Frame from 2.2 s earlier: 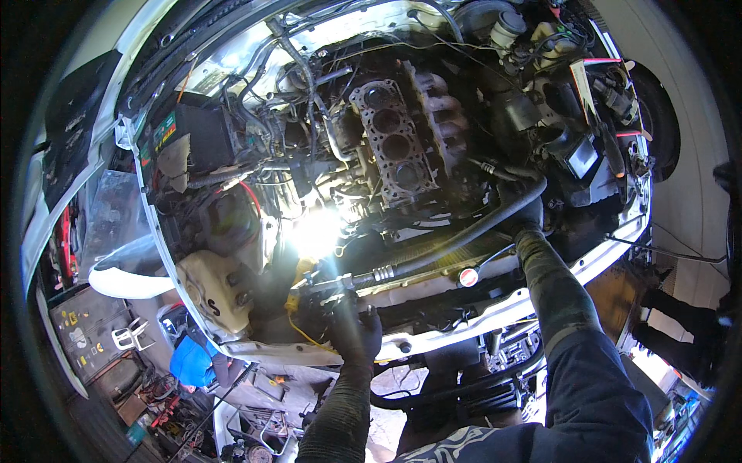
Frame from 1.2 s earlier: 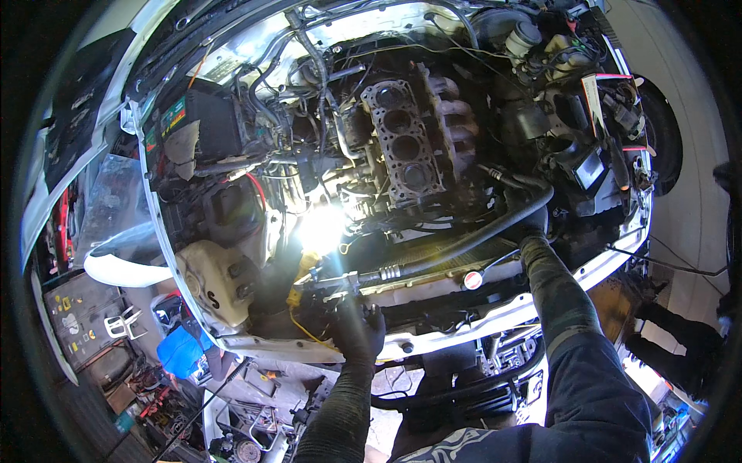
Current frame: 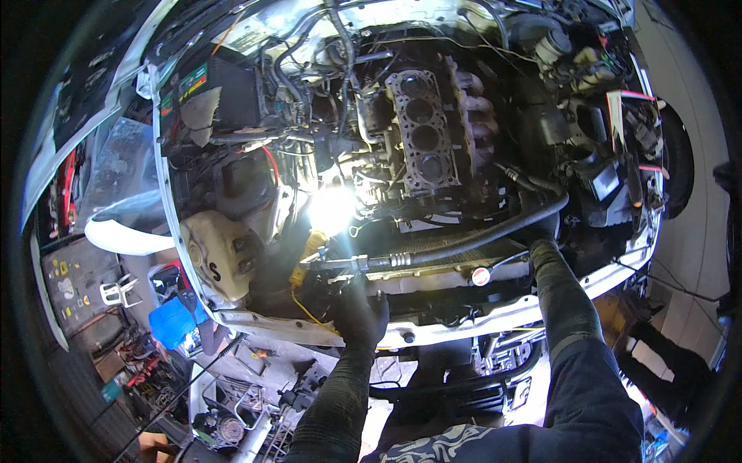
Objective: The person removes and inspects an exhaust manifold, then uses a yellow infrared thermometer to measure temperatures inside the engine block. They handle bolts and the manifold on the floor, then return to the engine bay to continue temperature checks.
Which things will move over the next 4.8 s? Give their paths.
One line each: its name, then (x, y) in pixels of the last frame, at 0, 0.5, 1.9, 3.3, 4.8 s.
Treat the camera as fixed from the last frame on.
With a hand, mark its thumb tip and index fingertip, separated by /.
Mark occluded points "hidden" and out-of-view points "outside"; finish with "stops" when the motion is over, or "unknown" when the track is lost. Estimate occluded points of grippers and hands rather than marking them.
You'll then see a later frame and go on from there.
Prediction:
yellow-handled work light: (321, 229) (321, 229) (321, 229) (321, 229) (285, 232)
left hand: (379, 292)/(364, 275) (381, 294)/(362, 274) (380, 295)/(360, 274) (382, 291)/(363, 269) (261, 280)/(261, 279)

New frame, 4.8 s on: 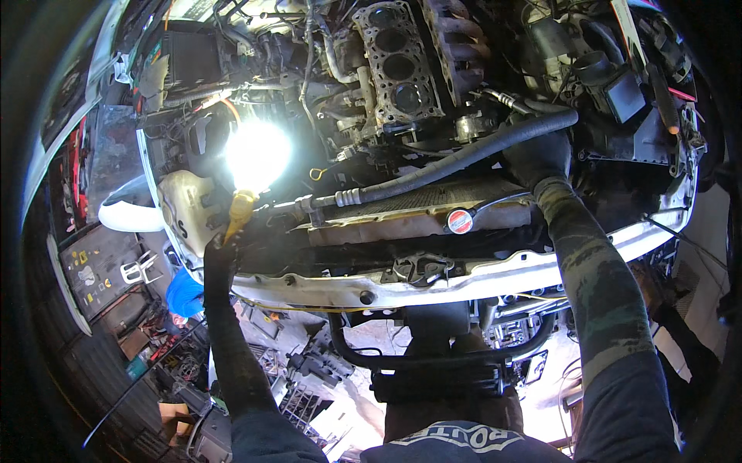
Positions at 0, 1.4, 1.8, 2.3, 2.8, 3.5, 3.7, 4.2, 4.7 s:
yellow-handled work light: (248, 183) (370, 61) (348, 53) (379, 54) (377, 58) (348, 50) (341, 51) (332, 50) (325, 49)
left hand: (231, 235)/(233, 235) (369, 109)/(348, 102) (356, 104)/(335, 102) (366, 99)/(347, 95) (365, 101)/(340, 97) (350, 92)/(325, 96) (347, 94)/(323, 98) (340, 91)/(314, 97) (336, 91)/(308, 97)
right hand: (507, 137)/(518, 126) (514, 148)/(524, 135) (515, 150)/(525, 138) (515, 148)/(526, 140) (513, 146)/(524, 138) (515, 151)/(524, 140) stops

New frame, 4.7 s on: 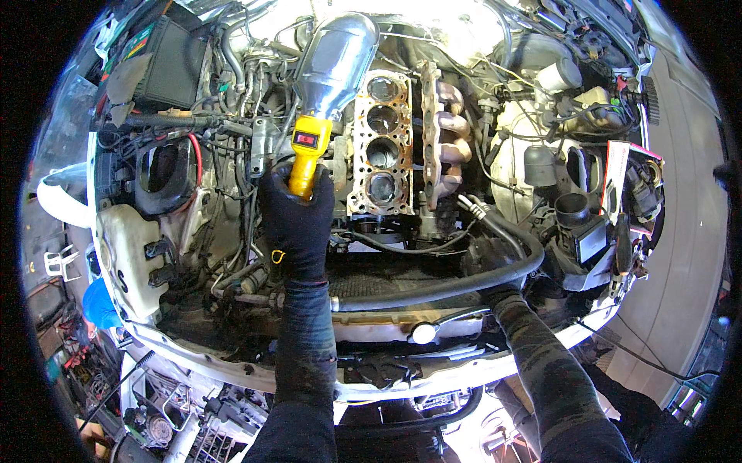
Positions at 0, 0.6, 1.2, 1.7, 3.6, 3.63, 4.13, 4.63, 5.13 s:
yellow-handled work light: (318, 111) (354, 117) stops
left hand: (322, 173)/(290, 171) (344, 177)/(315, 169) (342, 178)/(315, 170) (339, 176)/(311, 172) (337, 178)/(308, 172) (337, 178)/(309, 173) (342, 176)/(313, 171) stops

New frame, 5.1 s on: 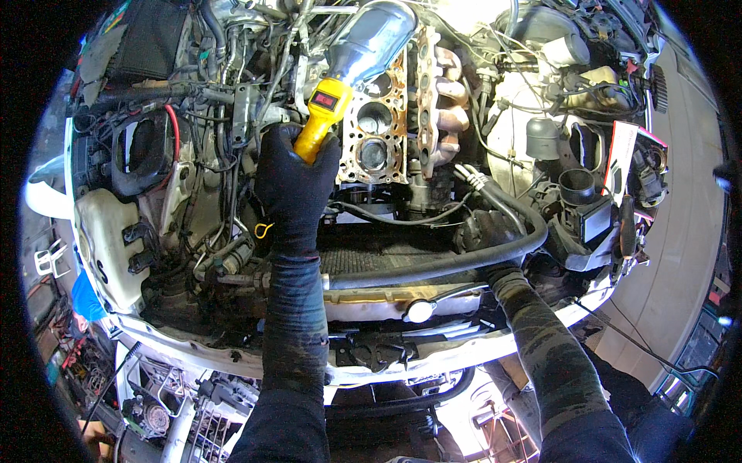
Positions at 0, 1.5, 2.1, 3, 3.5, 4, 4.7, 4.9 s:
yellow-handled work light: (341, 76) (342, 76) (343, 76) (327, 74) (329, 74) (309, 71) (320, 68) (318, 71)
left hand: (333, 141)/(300, 137) (333, 140)/(302, 138) (335, 139)/(302, 135) (322, 138)/(292, 137) (322, 139)/(293, 137) (310, 135)/(282, 139) (323, 133)/(289, 134) (322, 130)/(286, 129)

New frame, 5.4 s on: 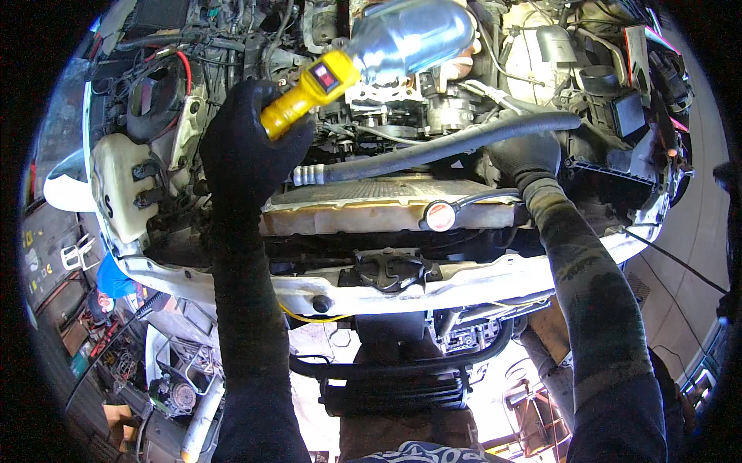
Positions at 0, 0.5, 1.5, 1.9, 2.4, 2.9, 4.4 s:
yellow-handled work light: (357, 60) (367, 78) (330, 55) (293, 36) (259, 36) (242, 43) (186, 75)
left hand: (306, 120)/(276, 93) (320, 130)/(294, 106) (301, 117)/(272, 107) (283, 105)/(250, 103) (263, 104)/(229, 104) (251, 109)/(217, 112) (214, 124)/(192, 136)
right hand: (495, 129)/(507, 123) (500, 132)/(508, 124) (497, 137)/(504, 134) stops

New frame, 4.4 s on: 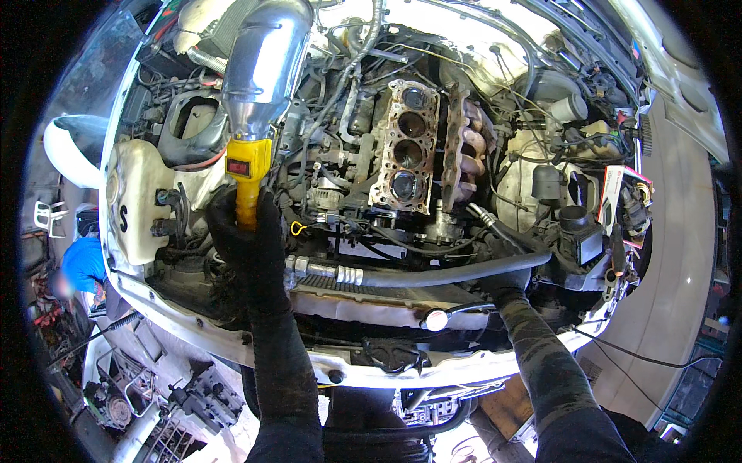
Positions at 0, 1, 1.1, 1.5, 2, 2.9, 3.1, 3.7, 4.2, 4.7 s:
yellow-handled work light: (252, 132) (255, 123) (258, 123) (265, 124) (275, 125) (279, 124) (279, 124) (278, 123) (268, 124) (252, 160)
left hand: (267, 195)/(239, 195) (271, 191)/(240, 192) (270, 190)/(240, 192) (273, 189)/(241, 191) (276, 191)/(243, 189) (276, 191)/(246, 188) (275, 188)/(246, 189) (274, 187)/(245, 188) (265, 191)/(235, 191) (243, 214)/(218, 214)

